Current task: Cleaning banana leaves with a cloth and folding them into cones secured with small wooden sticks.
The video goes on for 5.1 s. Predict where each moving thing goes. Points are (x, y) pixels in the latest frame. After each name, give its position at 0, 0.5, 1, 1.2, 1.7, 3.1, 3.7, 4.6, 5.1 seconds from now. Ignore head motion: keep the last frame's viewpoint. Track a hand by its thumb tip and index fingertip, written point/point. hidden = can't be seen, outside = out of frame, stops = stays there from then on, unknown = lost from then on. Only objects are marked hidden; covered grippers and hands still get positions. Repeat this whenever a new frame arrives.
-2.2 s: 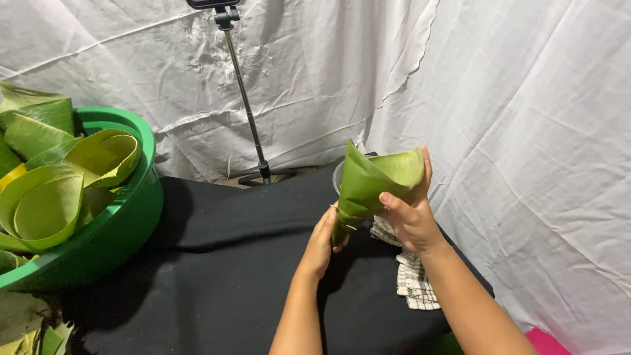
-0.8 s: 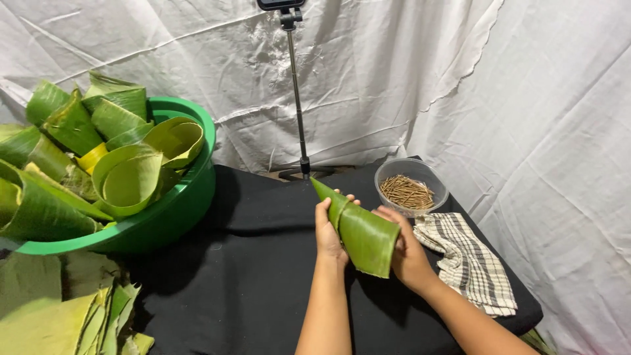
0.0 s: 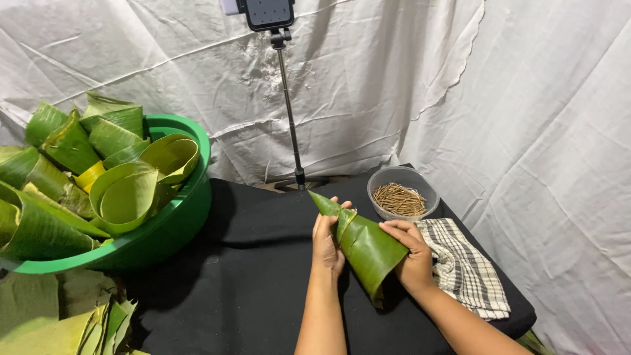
banana leaf cone: (365, 247) (362, 249) (372, 214) (316, 184) (149, 161) (21, 219) stops
pale banana leaf piece: (44, 337) (44, 337) (44, 337) (44, 337) (44, 337) outside outside outside outside
left hand: (334, 218)/(336, 199) (319, 210)/(326, 205) (389, 238)/(335, 204) (345, 243)/(271, 179) (88, 197)/(105, 188) outside outside outside outside
right hand: (382, 244)/(379, 226) (377, 250)/(372, 230) (402, 230)/(394, 214) (353, 190)/(342, 177) (169, 160)/(179, 170) (149, 351)/(141, 354) outside outside/(94, 345) (191, 326)/(176, 304)

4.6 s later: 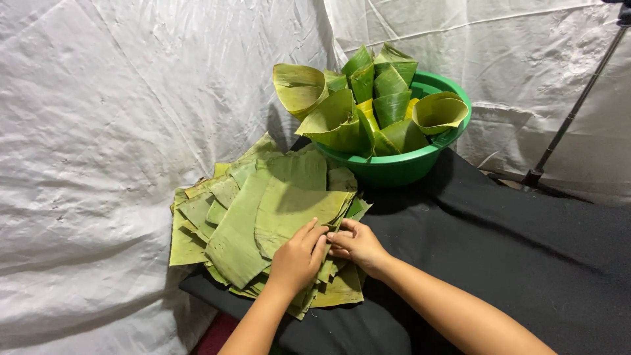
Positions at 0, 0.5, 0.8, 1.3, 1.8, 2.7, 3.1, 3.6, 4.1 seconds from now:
green banana leaf piece: hidden (364, 230) (448, 249) (565, 304) (561, 304) (586, 303) (543, 301) (560, 298) (565, 296)
checkered cloth: outside outside outside outside outside (532, 269) outside outside outside
pale banana leaf piece: (296, 215) (286, 206) stops
left hand: (323, 241)/(324, 229) (330, 243)/(319, 239) (384, 264)/(380, 243) (465, 311)/(453, 293) (465, 300)/(468, 282) (463, 316)/(449, 290) (471, 336)/(463, 281) (466, 298)/(477, 293) (456, 272)/(431, 226)
right hand: (332, 236)/(333, 223) (395, 250)/(388, 228) (549, 278)/(526, 251) outside outside (464, 268)/(459, 245) (577, 306)/(587, 275) outside outside

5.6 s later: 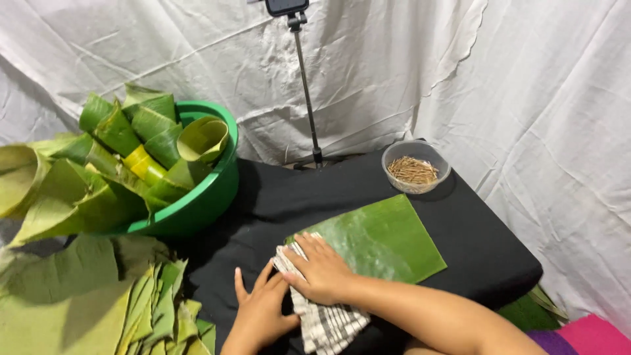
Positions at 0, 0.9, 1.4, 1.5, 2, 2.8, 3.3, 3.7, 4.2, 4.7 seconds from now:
green banana leaf piece: (370, 247) (357, 264) (350, 246) (348, 253) (348, 252) (329, 260) (331, 261) (344, 279) (335, 286) (343, 269)
checkered cloth: (320, 301) (456, 258) (465, 239) stops
left hand: (295, 318)/(292, 279) (324, 332)/(321, 293) (306, 279)/(310, 269) (292, 274)/(295, 267) (299, 296)/(299, 277) (304, 285)/(313, 304) (329, 320)/(331, 268) (339, 337)/(338, 282) (324, 295)/(334, 274) (333, 319)/(321, 274)
right hand: (288, 276)/(286, 247) (440, 232)/(419, 213) (429, 273)/(399, 248) (434, 243)/(410, 230) (391, 204)/(388, 198) (356, 258)/(354, 248) (362, 275)/(345, 267) (370, 273)/(344, 263) (349, 326)/(333, 267) (349, 301)/(340, 264)

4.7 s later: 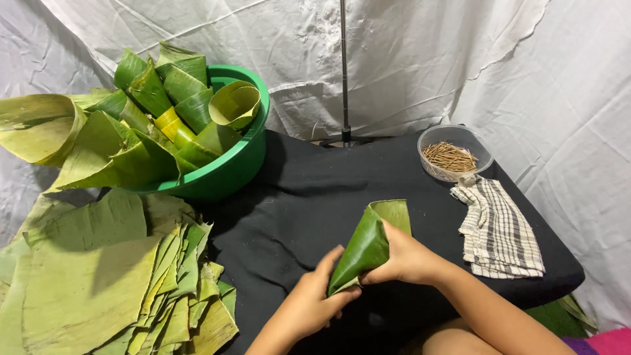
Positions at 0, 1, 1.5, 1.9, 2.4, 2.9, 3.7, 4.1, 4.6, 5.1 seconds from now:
green banana leaf piece: (367, 247) (374, 199) (403, 139) (402, 143) (401, 143) (403, 142) (404, 139) (408, 137) (419, 135) (417, 137)
small wooden stick: hidden hidden hidden hidden (455, 148) (451, 145) (419, 165) (419, 169) stops
left hand: (354, 295)/(343, 249) (348, 219)/(371, 224) (395, 165)/(409, 166) (393, 165)/(407, 166) (392, 165)/(406, 166) (394, 165)/(408, 167) (391, 162)/(410, 164) (395, 163)/(412, 165) (404, 161)/(412, 160) (397, 162)/(414, 164)
right hand: (371, 279)/(363, 242) (479, 171)/(471, 168) (452, 175)/(449, 173) (448, 168)/(449, 167) (458, 151)/(455, 145) (456, 144)/(459, 129) (423, 168)/(425, 164) (423, 171)/(424, 167) (431, 168)/(429, 168) (423, 171)/(423, 166)

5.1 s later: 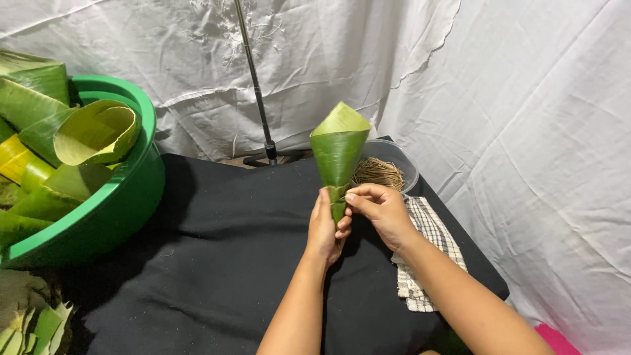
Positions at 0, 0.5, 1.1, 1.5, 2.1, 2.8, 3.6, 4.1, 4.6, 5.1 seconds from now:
green banana leaf piece: (338, 158) (362, 180) (332, 196) (312, 206) (316, 217) (291, 215) (294, 228) (301, 217) (298, 216) (294, 202)
left hand: (319, 188)/(338, 188) (348, 211)/(349, 198) (289, 183)/(287, 176) (271, 186)/(270, 178) (275, 189)/(280, 173) (271, 193)/(269, 181) (257, 200)/(252, 179) (268, 196)/(270, 180) (276, 191)/(272, 178) (275, 190)/(274, 180)
right hand: (346, 198)/(347, 191) (379, 187)/(387, 155) (336, 228)/(333, 219) (319, 214)/(323, 196) (307, 258)/(309, 241) (323, 275)/(303, 239) (332, 234)/(350, 198) (340, 237)/(341, 198) (331, 246)/(324, 219) (327, 238)/(319, 235)

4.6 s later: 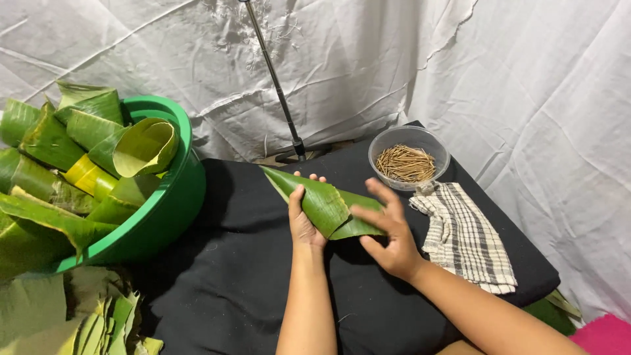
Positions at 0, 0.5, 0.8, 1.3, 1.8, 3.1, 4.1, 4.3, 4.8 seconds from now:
green banana leaf piece: (323, 207) (318, 194) (328, 209) (345, 212) (329, 192) outside stops
left hand: (301, 184)/(297, 173) (300, 183)/(299, 174) (297, 188)/(303, 171) (318, 186)/(309, 174) (344, 207)/(300, 169) (62, 344)/(50, 317) outside outside outside
right hand: (357, 235)/(348, 209) (354, 227)/(345, 224) (366, 248)/(344, 207) (369, 232)/(358, 200) (375, 202)/(367, 172) (135, 257)/(114, 242) outside outside outside/(128, 351)

